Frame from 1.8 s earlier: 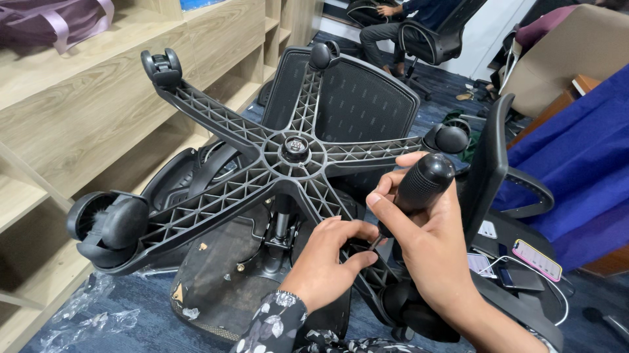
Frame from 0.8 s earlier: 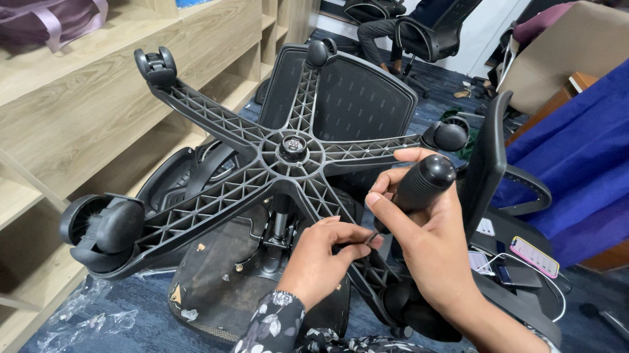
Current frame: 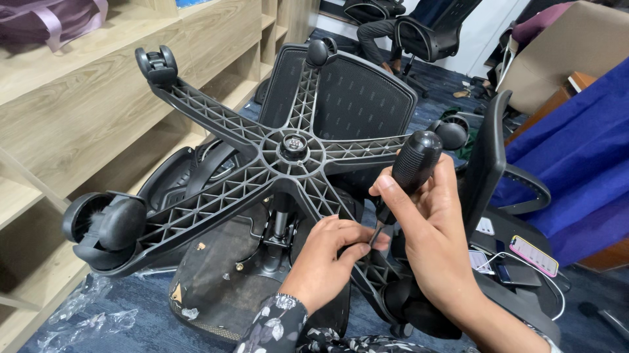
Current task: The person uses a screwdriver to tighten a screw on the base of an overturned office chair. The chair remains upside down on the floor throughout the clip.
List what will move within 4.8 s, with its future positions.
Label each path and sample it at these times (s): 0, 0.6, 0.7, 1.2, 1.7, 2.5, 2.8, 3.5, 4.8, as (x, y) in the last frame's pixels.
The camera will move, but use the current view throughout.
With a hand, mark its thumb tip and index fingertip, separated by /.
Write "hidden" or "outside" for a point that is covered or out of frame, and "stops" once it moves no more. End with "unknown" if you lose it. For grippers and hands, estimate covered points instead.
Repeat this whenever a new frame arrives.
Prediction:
black-handled screwdriver: (405, 177) (414, 183) (416, 184) (419, 186) (419, 186) (424, 186) (425, 186) (422, 175) (426, 179)
left hand: (367, 248)/(378, 241) (378, 250)/(361, 237) (378, 250)/(361, 236) (373, 247)/(370, 239) (376, 246)/(377, 229) (370, 243)/(377, 229) (366, 241)/(376, 240) (375, 244)/(389, 227) (369, 241)/(384, 242)
right hand: (386, 182)/(399, 168) (387, 185)/(405, 157) (388, 186)/(407, 156) (387, 187)/(408, 156) stops

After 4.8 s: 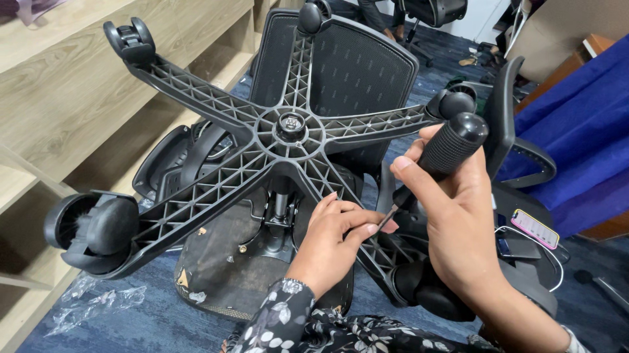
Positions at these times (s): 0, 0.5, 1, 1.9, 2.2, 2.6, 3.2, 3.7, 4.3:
black-handled screwdriver: (437, 162) (442, 157) (445, 159) (436, 156) (436, 159) (433, 156) (447, 163) (446, 166) (432, 150)
left hand: (374, 226)/(389, 226) (381, 229)/(379, 224) (384, 231)/(379, 222) (383, 233)/(377, 220) stops
right hand: (401, 167)/(424, 135) (426, 153)/(447, 111) (437, 155)/(480, 104) (481, 146)/(490, 97) (458, 135)/(473, 102) (456, 137)/(477, 105) (473, 124)/(498, 99) (480, 145)/(516, 100) (478, 125)/(483, 100)

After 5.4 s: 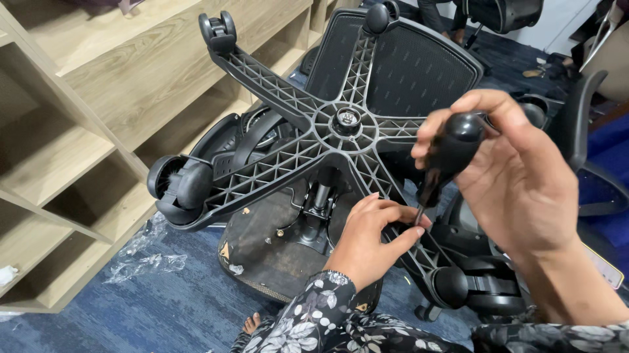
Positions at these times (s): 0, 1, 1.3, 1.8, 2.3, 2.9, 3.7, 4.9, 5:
black-handled screwdriver: (447, 159) (449, 146) (460, 157) (466, 151) (475, 150) (486, 155) (475, 162) (464, 148) (467, 148)
left hand: (419, 232)/(420, 223) (418, 229)/(421, 219) (419, 230)/(422, 218) (419, 232)/(422, 221) (420, 234)/(418, 220) (420, 232)/(411, 214) (420, 233)/(411, 219) stops
right hand: (498, 117)/(461, 115) (494, 118)/(465, 92) (477, 120)/(487, 103) (510, 127)/(486, 88) (502, 138)/(518, 79) (524, 132)/(513, 100) (489, 146)/(514, 111) (494, 139)/(498, 86) (498, 130)/(488, 86)

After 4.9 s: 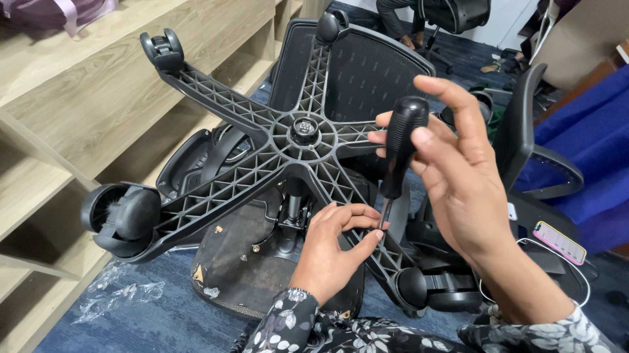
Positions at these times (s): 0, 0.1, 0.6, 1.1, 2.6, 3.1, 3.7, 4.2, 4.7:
black-handled screwdriver: (400, 150) (403, 149) (420, 151) (418, 155) (396, 157) (356, 167) (383, 95) (350, 69) (330, 91)
left hand: (378, 233)/(373, 223) (378, 233)/(372, 223) (378, 232)/(372, 220) (379, 235)/(371, 220) (387, 234)/(376, 228) (382, 220)/(366, 222) (354, 171)/(359, 163) (328, 137)/(327, 129) (320, 152)/(323, 146)
right hand: (424, 139)/(423, 90) (427, 131)/(416, 90) (466, 113)/(433, 91) (408, 140)/(438, 101) (423, 141)/(424, 97) (357, 182)/(373, 137) (374, 96)/(400, 31) (351, 75)/(380, 5) (337, 94)/(345, 38)

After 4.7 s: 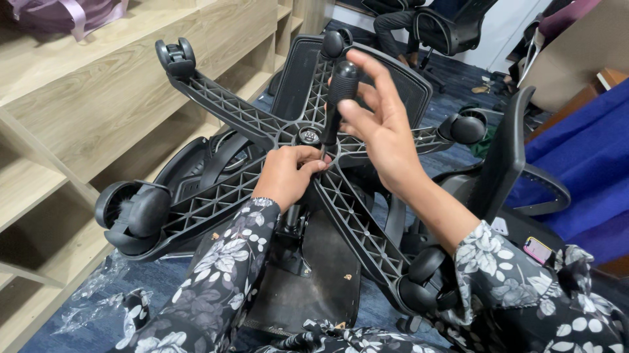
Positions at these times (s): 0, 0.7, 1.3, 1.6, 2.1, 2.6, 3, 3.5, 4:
black-handled screwdriver: (337, 106) (332, 116) (368, 98) (369, 103) (356, 121) (369, 133) (352, 124) (350, 121) (370, 135)
left hand: (323, 163)/(325, 157) (321, 172)/(323, 165) (336, 165)/(345, 154) (345, 172)/(352, 164) (338, 181)/(342, 177) (341, 189)/(349, 179) (339, 186)/(335, 183) (334, 183)/(344, 177) (349, 192)/(331, 186)
right hand: (343, 109)/(353, 59) (323, 104)/(345, 84) (371, 80)/(389, 52) (375, 91)/(386, 59) (377, 99)/(372, 70) (355, 114)/(375, 92) (336, 138)/(347, 98) (338, 133)/(364, 71) (353, 121)/(378, 95)

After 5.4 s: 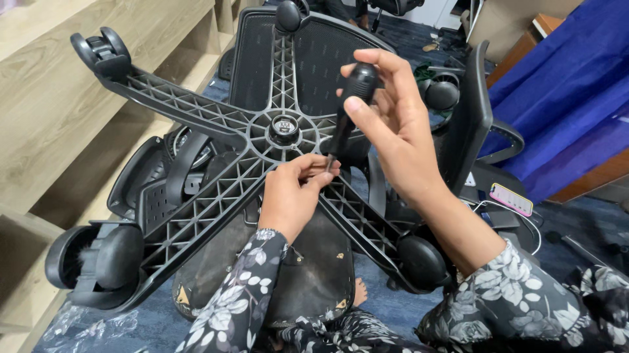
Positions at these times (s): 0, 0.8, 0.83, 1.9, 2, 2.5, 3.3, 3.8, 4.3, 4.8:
black-handled screwdriver: (351, 108) (343, 120) (346, 120) (363, 130) (364, 123) (341, 119) (346, 109) (341, 117) (349, 117) (345, 113)
left hand: (328, 174)/(331, 161) (325, 171)/(331, 166) (325, 172)/(330, 167) (330, 169)/(331, 151) (330, 168)/(337, 158) (329, 173)/(316, 172) (329, 178)/(329, 158) (330, 177)/(321, 171) (331, 180)/(329, 173) (326, 175)/(335, 167)
right hand: (349, 107)/(358, 54) (347, 110)/(347, 57) (349, 112)/(351, 59) (349, 109)/(373, 60) (358, 99)/(378, 56) (336, 125)/(348, 72) (353, 108)/(366, 44) (344, 111)/(349, 61) (349, 108)/(359, 68) (357, 103)/(354, 57)

